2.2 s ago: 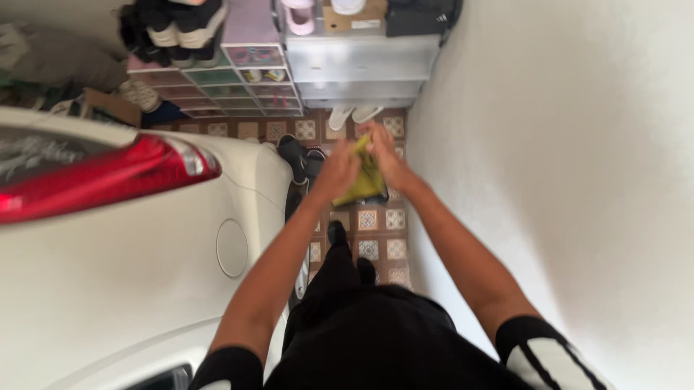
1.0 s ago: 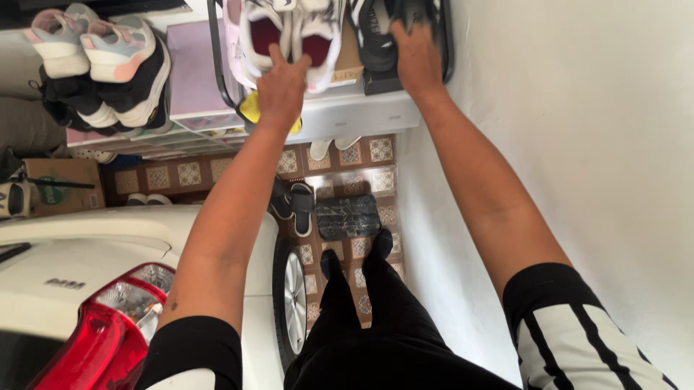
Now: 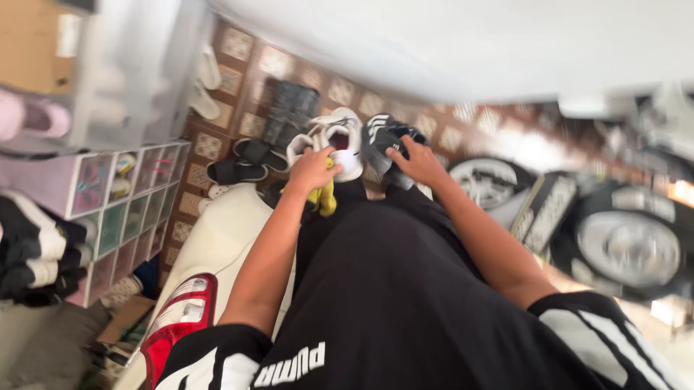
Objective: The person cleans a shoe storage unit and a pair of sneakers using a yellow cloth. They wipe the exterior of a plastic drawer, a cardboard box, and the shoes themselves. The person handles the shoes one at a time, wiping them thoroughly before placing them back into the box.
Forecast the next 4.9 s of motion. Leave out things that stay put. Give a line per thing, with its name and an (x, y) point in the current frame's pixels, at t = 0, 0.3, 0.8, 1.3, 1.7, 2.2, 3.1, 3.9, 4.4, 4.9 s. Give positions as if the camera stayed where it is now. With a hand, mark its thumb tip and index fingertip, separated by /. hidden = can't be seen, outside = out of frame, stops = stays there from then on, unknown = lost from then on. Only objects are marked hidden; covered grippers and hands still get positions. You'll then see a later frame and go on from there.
yellow and grey cloth: (324, 196) (376, 199) (439, 198) (477, 199) (461, 183) (362, 164) (131, 77) (125, 71) (152, 110) (231, 186)
pair of white sneakers with red insoles: (330, 143) (390, 162) (440, 145) (463, 139) (423, 139) stops
pair of black sneakers with white stripes: (390, 143) (444, 176) (480, 168) (502, 136) (500, 109) stops
brown Diadora shoebox: (38, 46) (38, 46) (38, 46) (38, 46) (38, 46) (38, 46) (38, 46) (73, 63) (87, 79) (172, 129)
black Adidas shoebox: outside outside outside outside outside outside outside outside outside (273, 54)
left hand: (342, 168)/(331, 148) (407, 193)/(408, 174) (472, 185)/(471, 165) (504, 178)/(503, 153) (480, 151)/(467, 148) (350, 137)/(350, 142) (65, 81)/(95, 78) (53, 87)/(87, 82) (87, 131)/(105, 112) (172, 187)/(179, 176)
right hand: (389, 151)/(400, 140) (462, 185)/(470, 183) (518, 189)/(528, 182) (545, 169)/(559, 154) (514, 176)/(519, 162) (420, 152)/(411, 140) outside outside outside (306, 62)/(324, 53)

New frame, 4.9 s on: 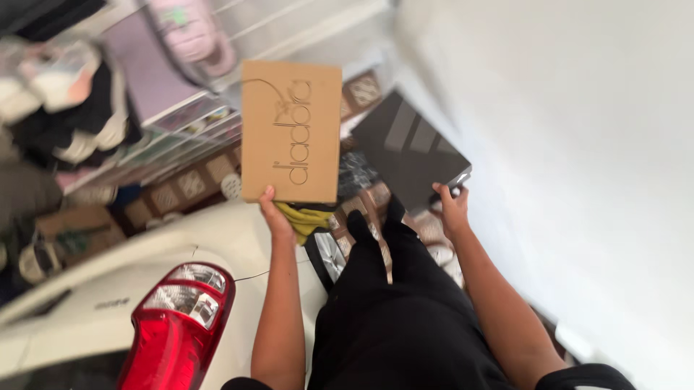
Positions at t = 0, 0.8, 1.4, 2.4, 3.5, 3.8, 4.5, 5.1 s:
yellow and grey cloth: (306, 219) (414, 306) (446, 336) (473, 352) (467, 333) (430, 304) (349, 225) (248, 80)
brown Diadora shoebox: (291, 132) (443, 287) (464, 298) (492, 320) (520, 327) (440, 294) (411, 203) (411, 203)
black Adidas shoebox: (411, 149) (482, 377) (526, 366) (547, 287) (547, 287) hidden hidden hidden
left hand: (266, 187)/(271, 176) (461, 300)/(435, 279) (497, 328)/(470, 310) (506, 355)/(484, 345) (500, 331)/(486, 318) (454, 287)/(444, 279) (331, 195)/(330, 194) (192, 57)/(221, 66)
right hand: (438, 183)/(447, 180) outside (535, 389)/outside (527, 372)/(520, 373) (544, 370)/(562, 387) (485, 333)/(491, 338) (414, 227)/(418, 213) (328, 155)/(327, 147)

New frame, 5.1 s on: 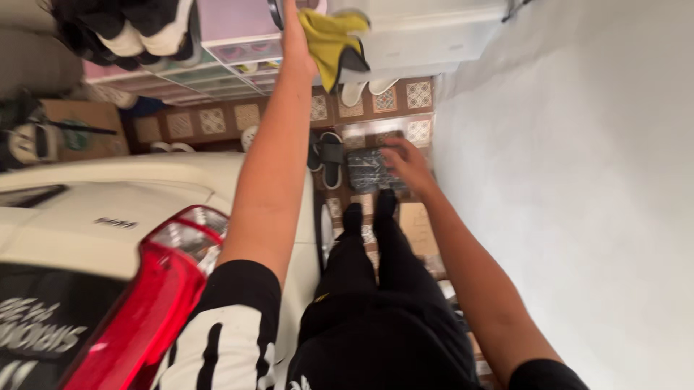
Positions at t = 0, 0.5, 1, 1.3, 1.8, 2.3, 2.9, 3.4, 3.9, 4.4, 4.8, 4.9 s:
yellow and grey cloth: (334, 46) (349, 142) (357, 231) (376, 233) (395, 226) (393, 152) outside (438, 11) (425, 98) (436, 14) (431, 51) (433, 45)
pink clog: hidden (331, 87) (363, 205) (392, 205) stops
pink clog: (317, 3) (317, 3) (327, 39) (405, 148) (401, 192) (401, 192) hidden hidden hidden hidden hidden hidden
translucent plastic rack flap: (401, 46) (401, 46) (401, 46) (401, 46) (401, 46) (401, 46) (401, 46) (401, 46) (399, 58) (396, 5) (409, 33) (402, 24)
left hand: outside/(312, 20) (308, 118)/(303, 112) (352, 203)/(343, 207) (381, 207)/(370, 208) (397, 201)/(390, 207) (383, 130)/(388, 130) (299, 28)/(270, 20) (309, 48)/(281, 55) (305, 75)/(313, 68) (366, 57)/(351, 42) (357, 43)/(351, 34) (357, 45)/(354, 41)
right hand: (387, 153)/(386, 144) (350, 6)/(354, 5) (368, 39)/(388, 16) (443, 188)/(451, 177) (411, 228)/(422, 216) (398, 153)/(401, 141) outside (435, 27)/(432, 12) (444, 64)/(432, 62) outside (456, 8)/(448, 15) (460, 4)/(450, 12)

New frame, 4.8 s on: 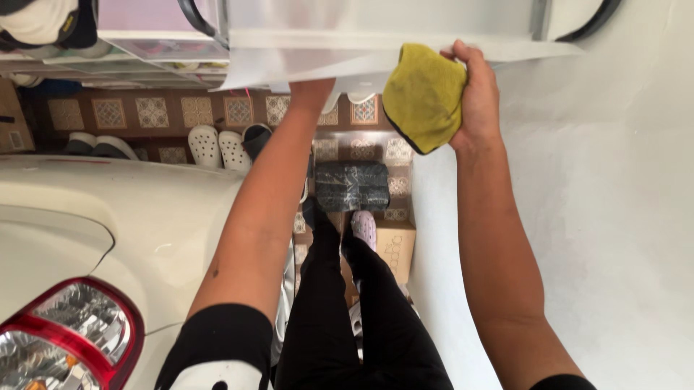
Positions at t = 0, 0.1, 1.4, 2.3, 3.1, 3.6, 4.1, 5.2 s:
yellow and grey cloth: (424, 96) (427, 89) (443, 73) (441, 120) (401, 157) (366, 184) (333, 154) (355, 169)
pair of white sneakers with blue stripes: hidden hidden (346, 212) (376, 195) stops
translucent plastic rack flap: (396, 63) (388, 50) (388, 40) (380, 58) (376, 52) stops
translucent plastic rack flap: (348, 70) (348, 70) (348, 70) (348, 70) (348, 70) (348, 70) (348, 70) (388, 70)
left hand: (330, 51)/(322, 37) (329, 52)/(327, 46) (357, 256)/(354, 243) (320, 194)/(307, 179) (292, 178)/(281, 166) (291, 145)/(281, 134) (293, 126)/(284, 114) (257, 72)/(262, 55)
right hand: (467, 43)/(453, 49) (473, 38)/(457, 46) (486, 9)/(450, 15) (475, 76)/(446, 77) (419, 134)/(407, 130) (368, 155)/(367, 150) (330, 128)/(330, 121) (359, 136)/(358, 126)

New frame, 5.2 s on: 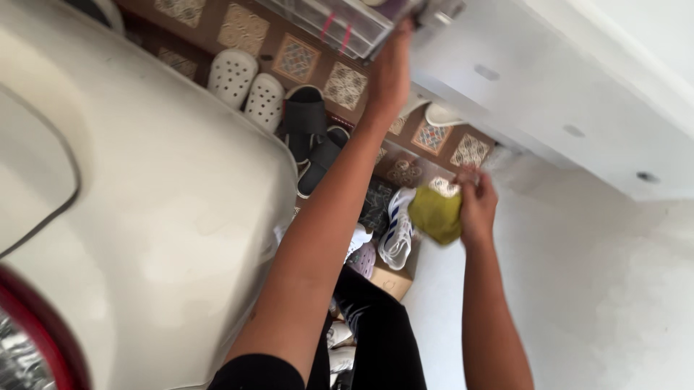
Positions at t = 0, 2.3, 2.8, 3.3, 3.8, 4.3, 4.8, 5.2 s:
yellow and grey cloth: (437, 212) (369, 291) (467, 140) (519, 179) (508, 193) (486, 296) outside outside
pair of white and grey sneakers: hidden (357, 223) (333, 248) stops
translucent plastic rack flap: (520, 117) (544, 128) (487, 147) (472, 133) (511, 140) (592, 156) stops
left hand: (402, 35)/(408, 16) (499, 62)/(507, 60) (422, 115)/(416, 102) (433, 107)/(437, 96) (407, 114)/(410, 112) (497, 286)/(479, 269) outside/(553, 330) outside
right hand: (467, 178)/(468, 165) (360, 272)/(369, 256) (475, 145)/(467, 137) (566, 173)/(544, 157) (551, 186)/(532, 165) (511, 299)/(496, 293) outside outside

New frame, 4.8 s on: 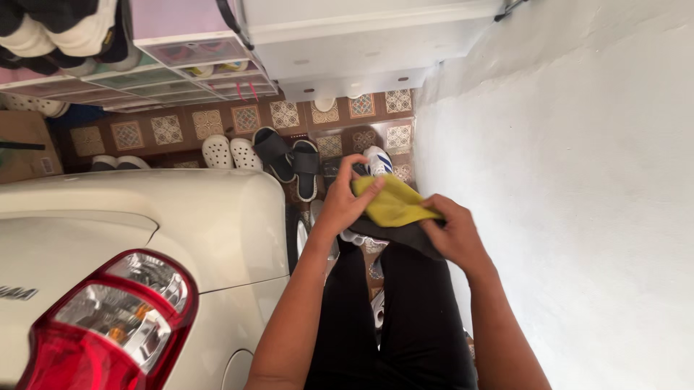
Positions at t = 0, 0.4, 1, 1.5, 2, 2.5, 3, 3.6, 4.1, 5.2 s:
yellow and grey cloth: (395, 208) (412, 194) outside outside outside outside outside outside outside hidden
left hand: (382, 181)/(367, 166) (393, 177)/(397, 161) outside outside outside outside outside outside outside outside
right hand: (422, 217)/(419, 207) (429, 183)/(428, 185) outside outside unknown

